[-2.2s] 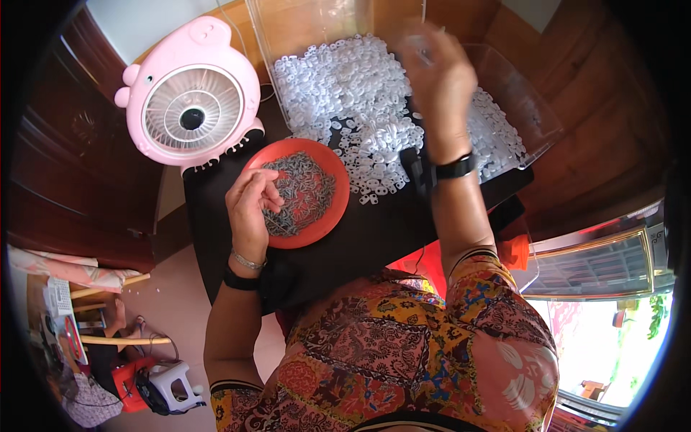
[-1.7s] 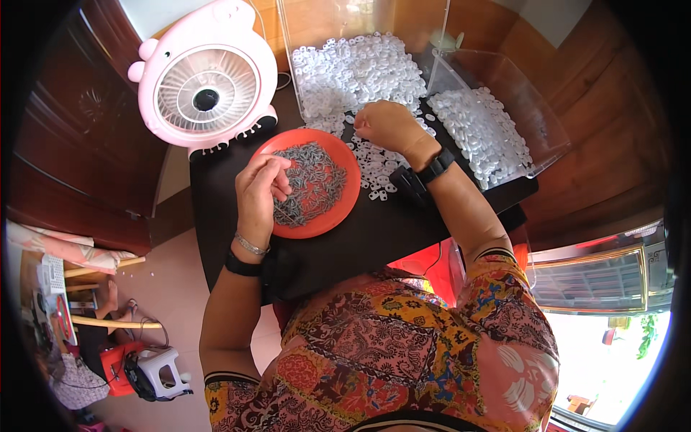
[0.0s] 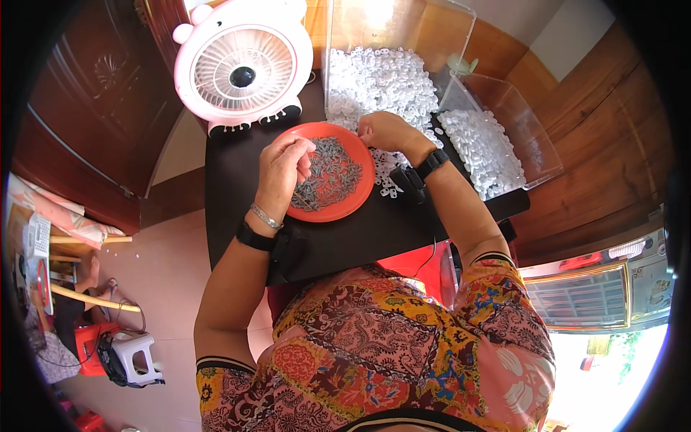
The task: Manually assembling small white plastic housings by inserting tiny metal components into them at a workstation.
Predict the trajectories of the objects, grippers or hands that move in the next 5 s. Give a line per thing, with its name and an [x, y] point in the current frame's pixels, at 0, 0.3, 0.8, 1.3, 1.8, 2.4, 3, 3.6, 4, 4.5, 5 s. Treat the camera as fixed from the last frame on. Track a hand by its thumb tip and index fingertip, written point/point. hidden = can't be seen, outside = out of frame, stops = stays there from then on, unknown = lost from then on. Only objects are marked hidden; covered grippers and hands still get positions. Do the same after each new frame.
right hand: [360, 142]/[364, 138] [364, 143]/[365, 140] [374, 139]/[370, 135] [373, 149]/[371, 143] [367, 133]/[365, 127] [318, 153]/[316, 146] [316, 178]/[314, 172] [326, 139]/[323, 131] [322, 145]/[320, 138] [321, 151]/[319, 147] [319, 150]/[319, 147]

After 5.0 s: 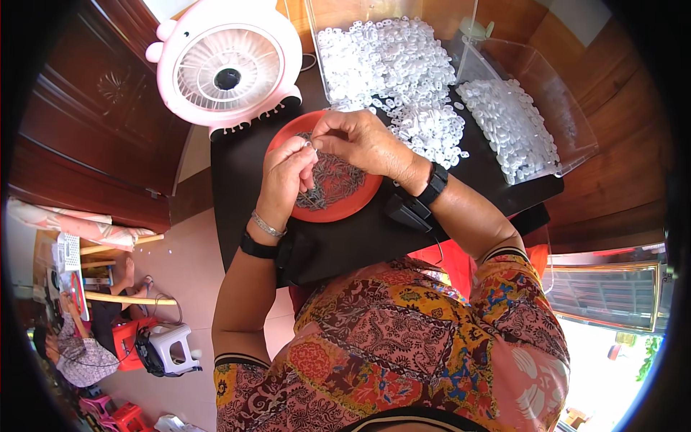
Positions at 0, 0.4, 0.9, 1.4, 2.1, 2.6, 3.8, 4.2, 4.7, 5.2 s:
left hand: [309, 148]/[313, 163] [310, 150]/[311, 166] [303, 144]/[309, 160] [303, 145]/[308, 160] [290, 141]/[302, 152] [294, 143]/[310, 152] [297, 145]/[312, 153] [305, 144]/[317, 155] stops
right hand: [318, 144]/[318, 141] [315, 148]/[322, 149] [382, 97]/[384, 98] [381, 97]/[383, 96] [319, 143]/[309, 136] [322, 130]/[310, 123] [321, 142]/[320, 138] [325, 129]/[319, 124] [320, 140]/[315, 134] [315, 154]/[311, 140]

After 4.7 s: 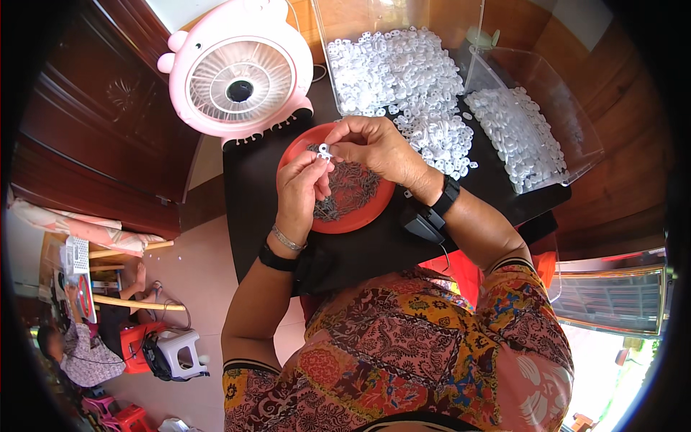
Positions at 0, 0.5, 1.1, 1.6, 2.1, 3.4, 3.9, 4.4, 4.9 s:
white plastic housing base: hidden hidden hidden hidden hidden hidden [341, 156] [312, 151] [312, 152]
left hand: [321, 158]/[331, 169] [316, 157]/[328, 165] [316, 155]/[334, 162] [313, 155]/[331, 161] [310, 159]/[331, 169] [310, 154]/[328, 163] [328, 158]/[339, 160] [306, 148]/[317, 162] [309, 152]/[318, 165]
right hand: [334, 152]/[329, 146] [329, 165]/[324, 151] [328, 171]/[324, 150] [326, 174]/[320, 154] [322, 174]/[320, 163] [403, 134]/[400, 133] [351, 160]/[352, 154] [348, 171]/[344, 164] [349, 168]/[348, 162]

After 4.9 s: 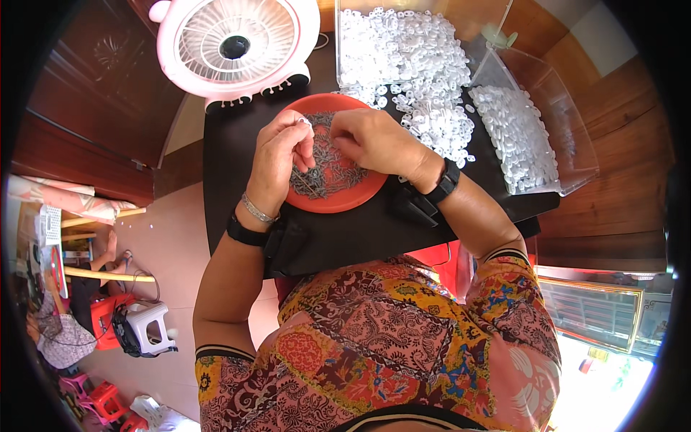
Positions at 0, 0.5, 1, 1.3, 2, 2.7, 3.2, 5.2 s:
white plastic housing base: [306, 122] [315, 128] [324, 135] [326, 137] [325, 139] [316, 130] [315, 126] [319, 133]
left hand: [302, 122]/[310, 137] [314, 130]/[318, 146] [322, 136]/[326, 149] [324, 138]/[326, 153] [325, 141]/[324, 158] [313, 130]/[316, 148] [309, 125]/[321, 141] [317, 132]/[320, 149]
right hand: [342, 144]/[341, 137] [337, 129]/[330, 126] [332, 121]/[327, 132] [330, 125]/[332, 138] [326, 132]/[336, 143] [381, 97]/[379, 96] [332, 132]/[327, 129] [337, 120]/[333, 116]

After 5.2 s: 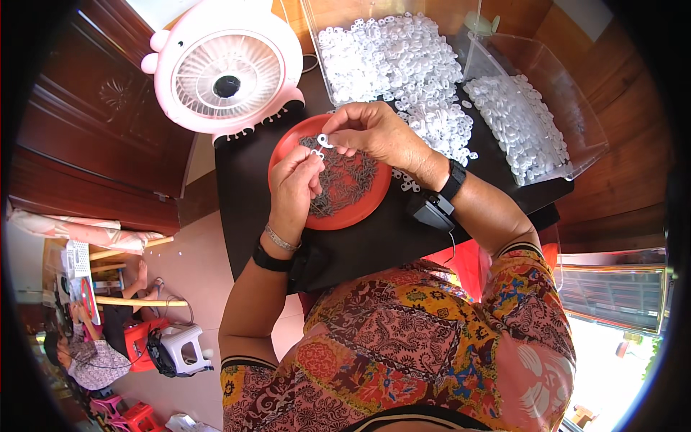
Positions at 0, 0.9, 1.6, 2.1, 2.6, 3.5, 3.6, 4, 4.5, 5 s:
white plastic housing cover: [324, 140] [317, 149] [323, 156] hidden hidden hidden hidden hidden hidden hidden
left hand: [316, 154]/[321, 169] [312, 153]/[325, 162] [311, 154]/[333, 161] [308, 159]/[332, 169] [298, 151]/[322, 157] [309, 153]/[327, 159] [309, 153]/[327, 160] [310, 153]/[328, 160] [317, 153]/[335, 159] [305, 149]/[321, 162]
right hand: [332, 141]/[328, 137] [324, 164]/[318, 149] [323, 171]/[313, 147] [322, 174]/[315, 159] [467, 25]/[470, 12] [394, 114]/[390, 113] [393, 115]/[389, 113] [390, 111]/[390, 109] [337, 140]/[334, 134] [324, 159]/[317, 153]

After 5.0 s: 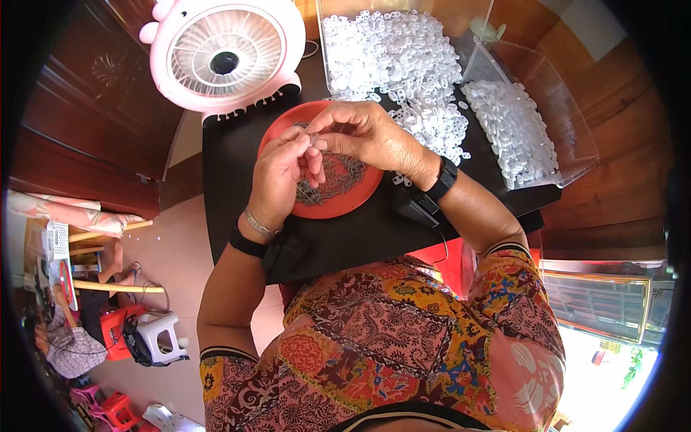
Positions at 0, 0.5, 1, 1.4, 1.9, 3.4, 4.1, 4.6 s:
white plastic housing base: [311, 138] [298, 134] [294, 132] [314, 145] [318, 145] [314, 141] stops
left hand: [299, 133]/[314, 148] [289, 129]/[302, 138] [289, 133]/[298, 140] [308, 142]/[314, 153] [314, 143]/[318, 154] [309, 141]/[312, 155] [309, 143]/[313, 156] [306, 140]/[317, 151]
right hand: [318, 145]/[311, 138] [324, 159]/[326, 145] [328, 160]/[326, 156] [328, 129]/[323, 128] [323, 130]/[328, 122] [382, 93]/[381, 90] [376, 121]/[378, 116] [339, 135]/[335, 127]

